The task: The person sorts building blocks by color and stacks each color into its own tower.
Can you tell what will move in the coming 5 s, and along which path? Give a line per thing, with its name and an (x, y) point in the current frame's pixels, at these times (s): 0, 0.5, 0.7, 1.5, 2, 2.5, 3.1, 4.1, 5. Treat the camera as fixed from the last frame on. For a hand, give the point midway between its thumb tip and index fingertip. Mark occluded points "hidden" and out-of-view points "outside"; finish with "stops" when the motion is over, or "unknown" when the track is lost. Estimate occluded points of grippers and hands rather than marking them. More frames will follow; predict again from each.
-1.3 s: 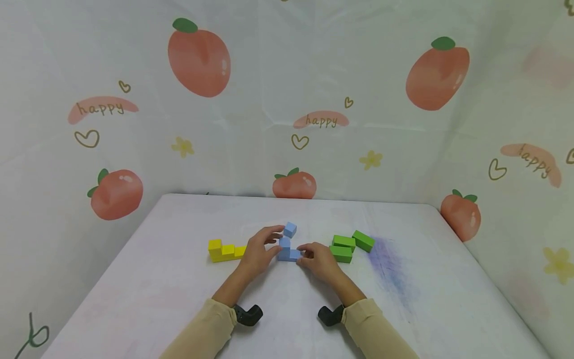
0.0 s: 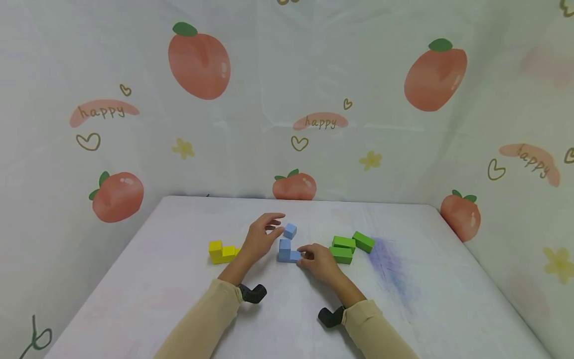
light blue cube: (290, 231) (290, 231) (290, 231) (290, 231) (289, 231) (287, 225) (287, 218) (287, 231) (286, 237)
left hand: (281, 222) (285, 218) (286, 219) (286, 225) (286, 227) (282, 221) (281, 215) (282, 227) (281, 234)

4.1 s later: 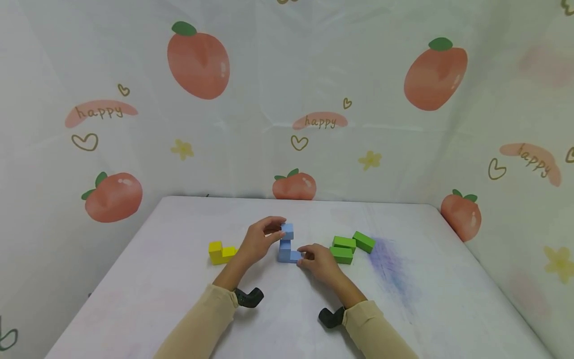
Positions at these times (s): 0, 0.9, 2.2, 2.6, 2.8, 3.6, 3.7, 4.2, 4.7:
left hand: (282, 228) (281, 235) (281, 238) (281, 238) (279, 237) (286, 230) (289, 230) (314, 242) (332, 254)
right hand: (295, 259) (295, 258) (295, 259) (295, 259) (295, 259) (301, 261) (304, 263) (327, 272) (351, 275)

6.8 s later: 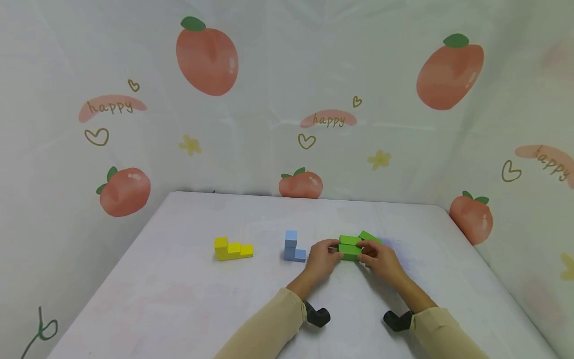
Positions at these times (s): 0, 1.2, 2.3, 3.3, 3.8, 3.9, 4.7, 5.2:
right hand: (357, 253) (360, 243) (361, 244) (367, 246) (365, 248) (365, 248) (367, 246) (377, 236)

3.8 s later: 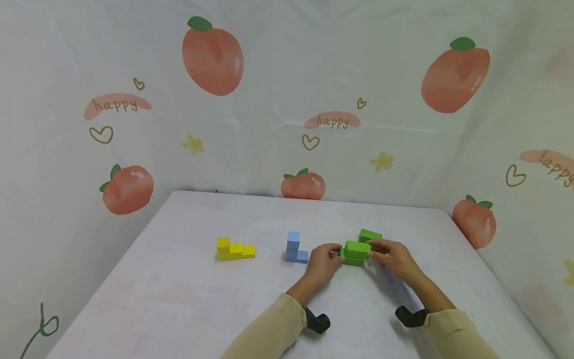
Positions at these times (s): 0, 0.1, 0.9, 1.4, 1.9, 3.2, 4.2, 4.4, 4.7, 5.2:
right hand: (367, 250) (367, 250) (370, 248) (379, 238) (382, 238) (382, 233) (380, 239) (379, 241) (377, 243) (374, 244)

